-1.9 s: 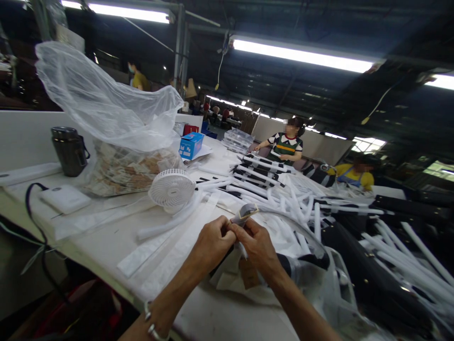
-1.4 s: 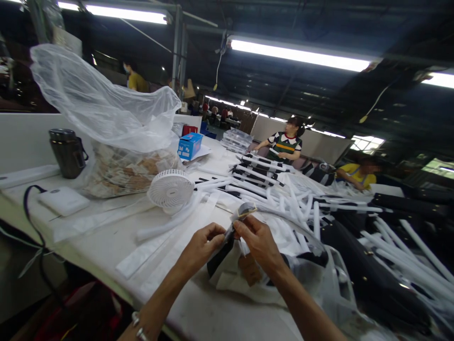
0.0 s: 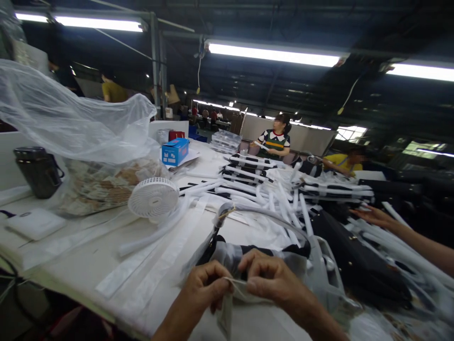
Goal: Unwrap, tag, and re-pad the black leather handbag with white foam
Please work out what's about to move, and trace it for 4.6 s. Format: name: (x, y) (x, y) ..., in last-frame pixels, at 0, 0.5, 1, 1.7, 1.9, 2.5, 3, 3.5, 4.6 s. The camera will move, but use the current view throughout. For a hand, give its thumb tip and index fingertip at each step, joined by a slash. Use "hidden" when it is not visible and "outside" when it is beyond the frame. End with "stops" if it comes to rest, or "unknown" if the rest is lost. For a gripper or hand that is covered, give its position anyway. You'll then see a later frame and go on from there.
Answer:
black handbag wrapped in white foam: (255, 273) (247, 267) (247, 265) (247, 271) stops
brown paper hang tag: (228, 305) (245, 265) (239, 253) (233, 254) (230, 258) (221, 246) (204, 247) (192, 248) (210, 257)
left hand: (230, 278)/(231, 281) (203, 255)/(211, 249) (201, 243)/(211, 235) (200, 253)/(202, 259) (202, 257)/(199, 264) (198, 247)/(201, 251) (189, 252)/(190, 237) (176, 250)/(178, 241) (201, 289)/(210, 267)
right hand: (247, 284)/(251, 288) (228, 226)/(225, 227) (220, 232)/(218, 237) (220, 241)/(219, 235) (222, 247)/(223, 240) (216, 247)/(212, 242) (202, 249)/(200, 252) (201, 250)/(202, 256) (204, 249)/(205, 258)

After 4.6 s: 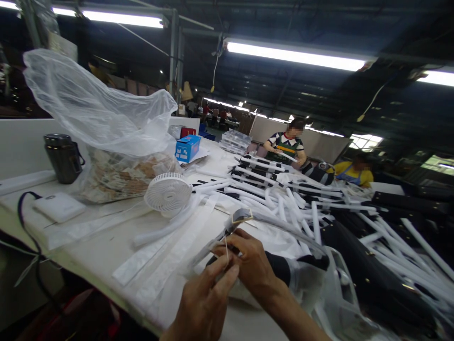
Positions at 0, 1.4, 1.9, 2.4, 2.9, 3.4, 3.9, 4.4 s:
black handbag wrapped in white foam: (270, 279) (270, 279) (264, 268) (259, 263) (261, 266) (277, 269) stops
brown paper hang tag: (228, 258) (190, 263) hidden hidden hidden hidden hidden hidden
left hand: (218, 289)/(232, 268) (195, 265)/(186, 250) (230, 267)/(222, 241) (230, 252)/(218, 240) (233, 259)/(219, 248) (232, 259)/(225, 244) (242, 242)/(230, 207) (267, 236)/(275, 222)
right hand: (222, 248)/(222, 257) (281, 302)/(275, 297) (306, 292)/(315, 272) (344, 273)/(329, 258) (313, 250)/(326, 222) (317, 215)/(305, 201) (290, 219)/(281, 196) (295, 210)/(280, 200)

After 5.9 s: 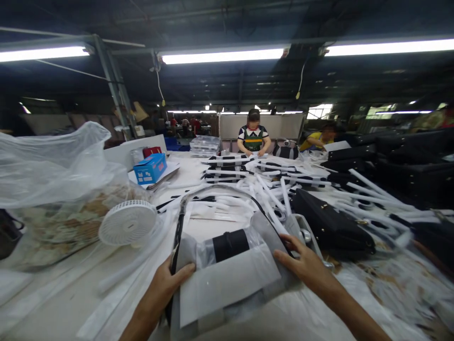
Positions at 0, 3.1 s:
black handbag wrapped in white foam: (228, 270) (251, 273)
left hand: (192, 262)/(191, 254) (199, 250)/(199, 246)
right hand: (278, 253)/(279, 240) (271, 193)/(276, 191)

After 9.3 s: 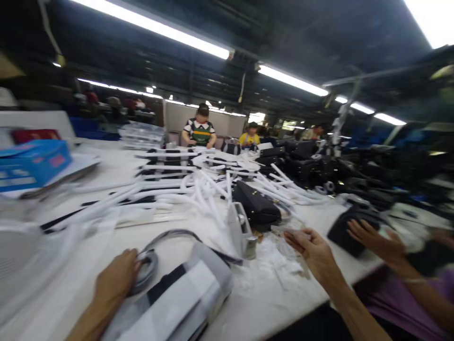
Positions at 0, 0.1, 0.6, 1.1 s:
coiled wrapped shoulder strap: hidden (146, 270) (140, 277) (139, 277)
piece of clear tape: (289, 233) (262, 233) (139, 261) (139, 261)
right hand: (295, 234)/(298, 234) (264, 234)/(266, 233) (148, 271)/(142, 272) (149, 275)/(142, 278)

